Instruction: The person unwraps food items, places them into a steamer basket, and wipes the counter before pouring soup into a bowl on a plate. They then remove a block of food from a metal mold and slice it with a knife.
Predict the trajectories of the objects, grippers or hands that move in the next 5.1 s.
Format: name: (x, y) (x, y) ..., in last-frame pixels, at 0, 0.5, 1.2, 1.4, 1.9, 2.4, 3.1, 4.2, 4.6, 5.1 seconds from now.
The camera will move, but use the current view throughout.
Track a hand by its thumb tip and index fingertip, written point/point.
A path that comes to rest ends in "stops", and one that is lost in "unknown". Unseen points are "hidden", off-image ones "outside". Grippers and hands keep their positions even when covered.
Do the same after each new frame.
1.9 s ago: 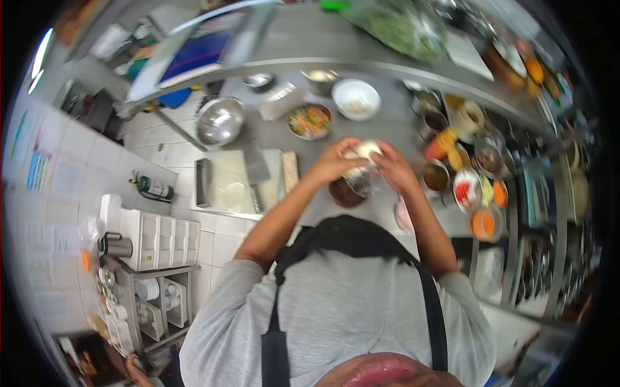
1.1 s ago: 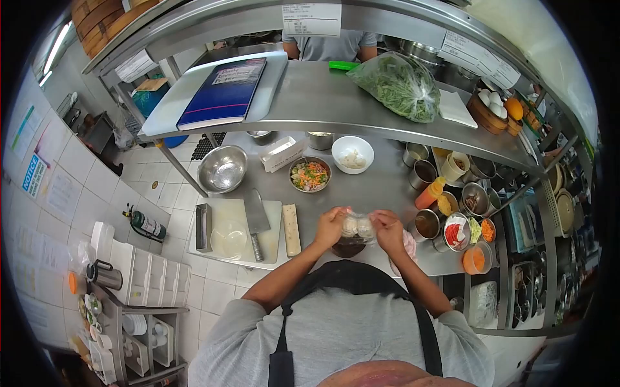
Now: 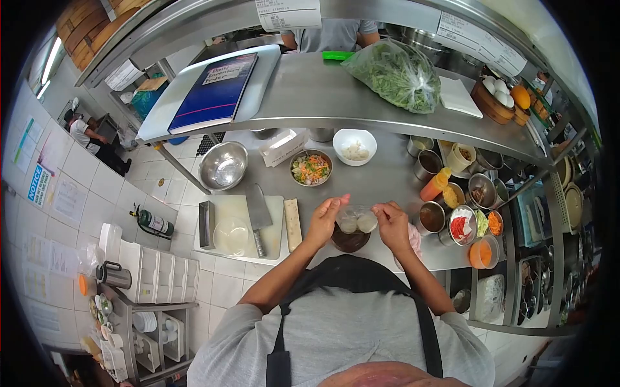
white round bun: (348, 223) (346, 219) (348, 222) (349, 225) (344, 223) (343, 222) (388, 149) stops
white round bun: (366, 223) (363, 225) (362, 232) (368, 224) (355, 231) (357, 227) (395, 152) (401, 155) stops
clear plastic wrap: (356, 217) (303, 220) (331, 241) (329, 240) (316, 226) (274, 227) (251, 259) (175, 229) hidden hidden
small brown steamer basket: (351, 237) (351, 237) (351, 237) (351, 237) (347, 231) (347, 230) (388, 154) (392, 159) stops
clear round plastic container: (232, 236) (232, 236) (232, 236) (232, 236) (232, 236) (232, 236) (232, 236) (232, 236) (236, 234) (363, 225)
left hand: (339, 201)/(347, 200) (299, 194)/(299, 192) (346, 228)/(346, 210) (344, 225)/(341, 211) (321, 223)/(319, 217) (276, 214)/(280, 210) (231, 248)/(233, 250) (169, 239)/(167, 238) (200, 219)/(197, 223) (174, 221)/(177, 223)
right hand: (376, 208)/(375, 207) (373, 220)/(371, 200) (360, 240)/(364, 222) (363, 231)/(373, 215) (350, 237)/(360, 219) (342, 250)/(347, 222) (380, 165)/(395, 144) (242, 236)/(247, 221) (246, 234)/(252, 232) (374, 242)/(376, 243)

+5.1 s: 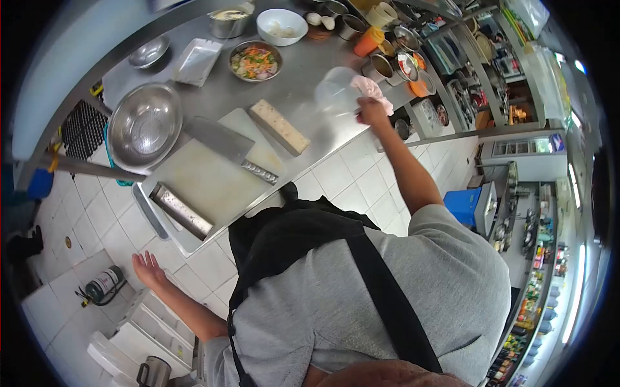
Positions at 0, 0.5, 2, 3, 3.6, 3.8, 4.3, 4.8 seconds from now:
clear round plastic container: (339, 92) (404, 93) (396, 92) stops
pink cloth: (374, 93) (374, 93) (293, 104) (330, 111) (330, 111) (330, 111) (330, 111) (320, 115)
white plate: hidden hidden hidden hidden hidden hidden (245, 349) (262, 262)
left hand: (133, 254)/(134, 254) (168, 225)/(160, 220) (279, 287)/(276, 285) (225, 368)/(225, 370) (224, 372)/(224, 374) (226, 376)/(225, 377) (255, 354)/(252, 352) (270, 290)/(252, 275)
right hand: (358, 101)/(357, 102) (408, 102)/(405, 108) (303, 108)/(299, 101) (284, 240)/(286, 231) (276, 267)/(281, 258) (288, 259)/(291, 251) (348, 201)/(348, 198) (327, 128)/(327, 113)

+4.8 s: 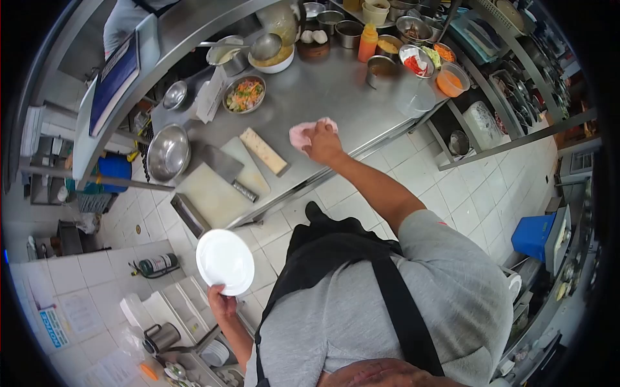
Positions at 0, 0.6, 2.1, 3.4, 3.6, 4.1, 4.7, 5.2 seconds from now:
pink cloth: (309, 134) (356, 100) (366, 105) stops
white plate: (225, 262) (304, 116) (309, 105) stops
white paper napkin: hidden outside outside (305, 100) (305, 100) (305, 100) (299, 95) (291, 97)
white soup bowl: (271, 56) (271, 56) (271, 56) (271, 56) (271, 56) (274, 58) (290, 64) (296, 67)
left hand: (221, 285)/(218, 270) (300, 131)/(295, 129) (296, 189)/(298, 191) (294, 128)/(299, 130) (305, 125)/(298, 131) (300, 120)/(284, 123) (311, 98)/(309, 94) (307, 103)/(306, 102)
right hand: (307, 147)/(307, 132) (366, 101)/(365, 85) outside (304, 77)/(305, 70) (288, 54)/(291, 57) (291, 54)/(290, 59) (309, 55)/(309, 62) (315, 56)/(313, 61)

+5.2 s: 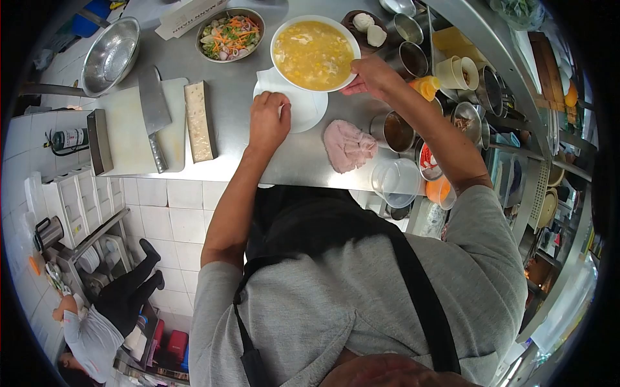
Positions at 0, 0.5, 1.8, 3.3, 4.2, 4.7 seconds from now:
white plate: (294, 101) (294, 101) (257, 151) (82, 270) (93, 286) (99, 295)
white soup bowl: (315, 54) (300, 79) (234, 123) (69, 274) (74, 282) (90, 304)
left hand: (286, 107)/(286, 105) (225, 227)/(219, 229) (170, 145)/(200, 140) (72, 299)/(75, 285) (79, 302)/(83, 291) (98, 325)/(98, 311)
right hand: (348, 64)/(340, 63) (333, 87)/(327, 88) (272, 95)/(272, 93) (56, 266)/(59, 259) (57, 278)/(60, 272) (73, 301)/(75, 294)

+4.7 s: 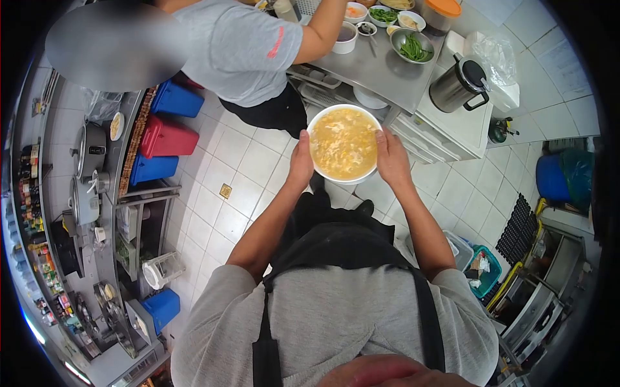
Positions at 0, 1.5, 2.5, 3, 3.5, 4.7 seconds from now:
white plate: (347, 182) hidden (188, 48) (197, 37) (206, 25) hidden
white soup bowl: (345, 143) (163, 134) (189, 30) (202, 18) (201, 15) hidden
left hand: (303, 130)/(322, 135) (138, 142)/(154, 137) (166, 27)/(178, 31) (188, 16)/(197, 20) (190, 93)/(193, 94) (409, 321)/(422, 312)
right hand: (381, 132)/(381, 125) (162, 116)/(168, 112) (193, 18)/(200, 20) (195, 16)/(204, 11) (199, 154)/(211, 154) (247, 307)/(245, 303)

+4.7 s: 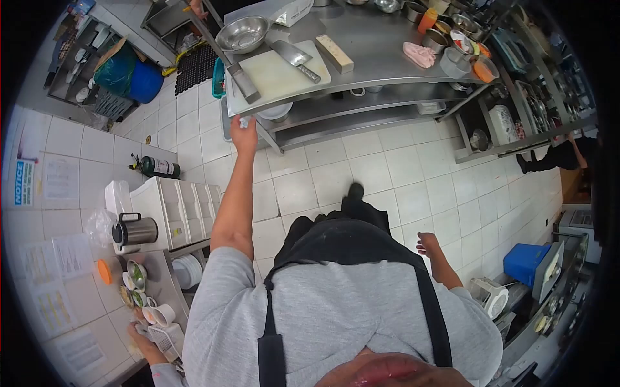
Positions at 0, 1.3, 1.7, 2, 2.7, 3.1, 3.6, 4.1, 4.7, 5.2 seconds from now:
metal mold filled with beige food: (334, 53) (299, 34) (263, 37) (263, 34) (269, 45) (279, 38) (259, 2) (252, 59) (254, 59) (334, 19)
left hand: (254, 118)/(243, 116) (284, 26)/(277, 28) (263, 26)/(259, 23) (278, 33)/(262, 27) (258, 32)/(260, 36) (247, 28)/(266, 27) (184, 84)/(204, 75) (193, 102)/(209, 99) (229, 101)/(235, 104) (224, 134)/(231, 140)
right hand: (418, 233)/(418, 235) (304, 54)/(306, 54) (304, 73)/(304, 54) (321, 70)/(320, 57) (333, 56)/(334, 48) (303, 39)/(289, 59) outside (250, 66)/(242, 46) (250, 66)/(250, 49) (336, 18)/(340, 6)

